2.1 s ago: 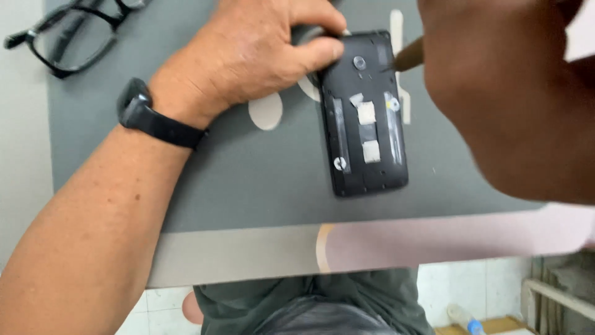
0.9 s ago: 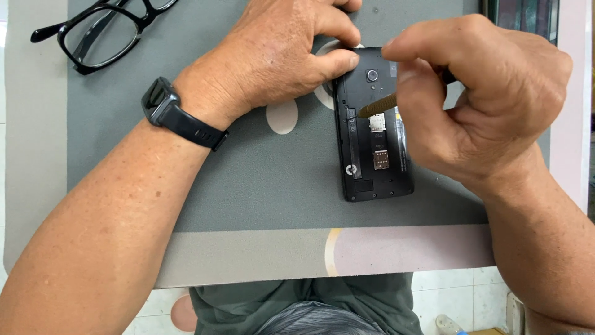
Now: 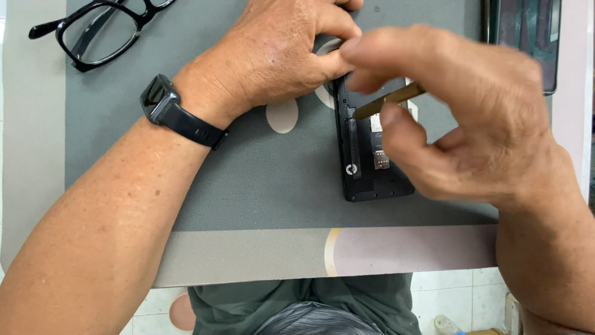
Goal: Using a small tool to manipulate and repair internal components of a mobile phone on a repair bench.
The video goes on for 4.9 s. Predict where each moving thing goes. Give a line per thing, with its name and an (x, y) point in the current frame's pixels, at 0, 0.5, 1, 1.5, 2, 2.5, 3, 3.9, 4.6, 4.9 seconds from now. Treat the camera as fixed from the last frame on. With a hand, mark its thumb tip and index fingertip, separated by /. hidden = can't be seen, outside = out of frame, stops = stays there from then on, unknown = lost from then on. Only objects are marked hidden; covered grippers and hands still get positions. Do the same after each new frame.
gold precision screwdriver: (395, 97) (398, 87) (400, 84) (389, 91) (380, 116) (398, 98) (395, 102) (398, 96) (384, 104) (389, 97)
left hand: (353, 61)/(359, 55) (352, 58)/(364, 46) (351, 58)/(354, 47) (348, 59)/(341, 53) (364, 65)/(350, 58) (355, 63)/(365, 49) (355, 63)/(363, 48) (355, 63)/(357, 54) (359, 67)/(355, 61) (361, 60)/(361, 52)
right hand: (399, 93)/(355, 63) (381, 86)/(361, 21) (390, 78)/(358, 32) (370, 79)/(339, 46) (376, 80)/(343, 53) (382, 93)/(357, 37) (385, 98)/(354, 34) (381, 85)/(363, 77) (382, 89)/(341, 59) (388, 95)/(341, 34)

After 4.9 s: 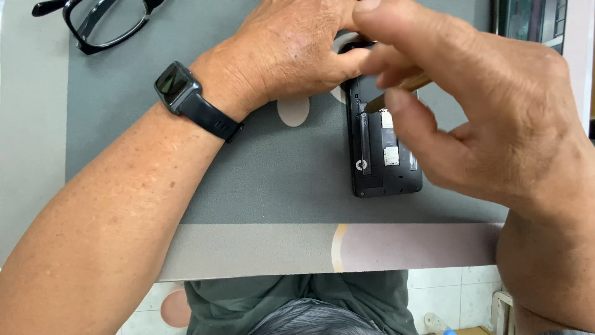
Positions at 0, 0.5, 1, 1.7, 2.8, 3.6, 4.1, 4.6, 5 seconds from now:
gold precision screwdriver: (407, 87) (417, 74) (408, 79) (411, 74) (419, 62) (423, 59) (422, 56) (424, 58) (432, 58)
left hand: (373, 52)/(373, 44) (365, 56)/(364, 48) (350, 60)/(358, 39) (350, 59)/(356, 37) (351, 59)/(361, 38) (352, 60)/(371, 42) (352, 60)/(366, 40) (350, 61)/(362, 45) (351, 61)/(363, 44)
right hand: (405, 85)/(363, 19) (390, 71)/outside (404, 89)/(389, 2) (372, 67)/(398, 27) (411, 52)/(408, 16) (425, 58)/(403, 1) (389, 51)/outside (386, 38)/outside (397, 52)/(394, 7)

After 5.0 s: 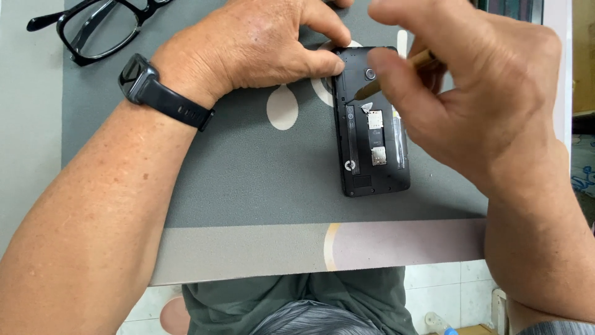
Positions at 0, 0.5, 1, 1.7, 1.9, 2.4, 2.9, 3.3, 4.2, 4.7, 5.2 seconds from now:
gold precision screwdriver: (412, 63) (405, 62) (407, 65) (403, 67) (413, 61) (411, 66) (415, 64) (405, 70) (413, 62) (414, 63) (388, 35)
left hand: (338, 68)/(349, 51) (340, 63)/(350, 50) (341, 64)/(349, 48) (340, 63)/(347, 48) (342, 61)/(348, 49) (335, 44)/(345, 47) (335, 41)/(345, 43) (333, 37)/(343, 46) (332, 43)/(344, 44) (330, 43)/(344, 45) (326, 50)/(326, 55)
right hand: (380, 59)/(374, 17) (405, 61)/(371, 7) (389, 62)/(377, 12) (397, 68)/(370, 25) (392, 43)/(382, 23) (380, 42)/(375, 24) (407, 54)/(378, 20) (407, 73)/(368, 18) (394, 54)/(380, 17) (397, 51)/(379, 23) unknown

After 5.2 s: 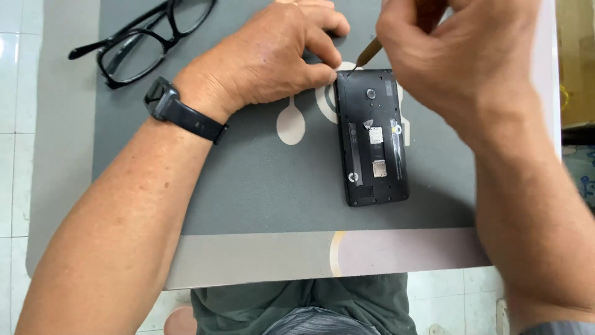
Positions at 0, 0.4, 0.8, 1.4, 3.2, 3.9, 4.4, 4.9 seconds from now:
gold precision screwdriver: (387, 62) (371, 45) (371, 49) (399, 29) hidden (390, 25) stops

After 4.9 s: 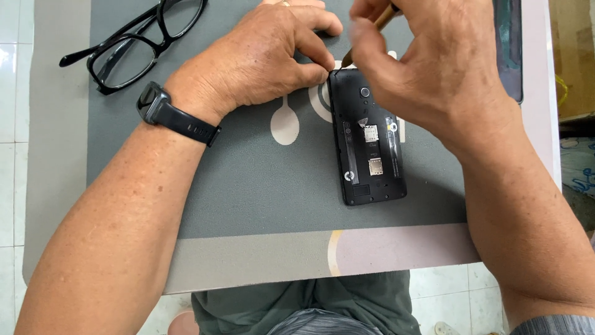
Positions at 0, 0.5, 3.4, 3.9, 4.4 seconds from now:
gold precision screwdriver: (379, 23) hidden hidden (379, 26) (375, 35)

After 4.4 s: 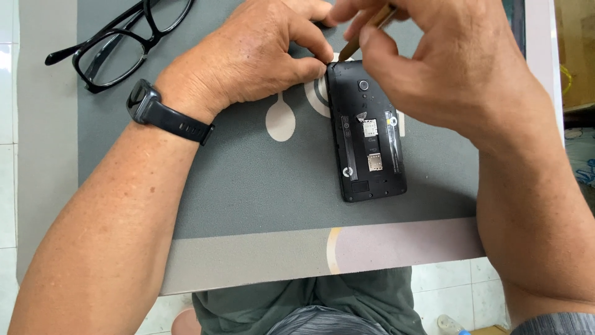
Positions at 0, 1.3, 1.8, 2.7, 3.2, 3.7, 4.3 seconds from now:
gold precision screwdriver: (372, 24) (374, 16) (376, 15) (460, 6) (457, 7) (463, 3) (453, 13)
left hand: (321, 70)/(331, 70) (318, 69)/(329, 72) (319, 70)/(327, 72) (337, 78)/(340, 61) (335, 79)/(341, 63) (340, 93)/(344, 63) (339, 96)/(344, 63)
right hand: (374, 17)/(358, 17) (352, 11)/(379, 29) (362, 12)/(380, 22) outside/(470, 21) outside/(469, 24) (445, 3)/(447, 10) (439, 15)/outside

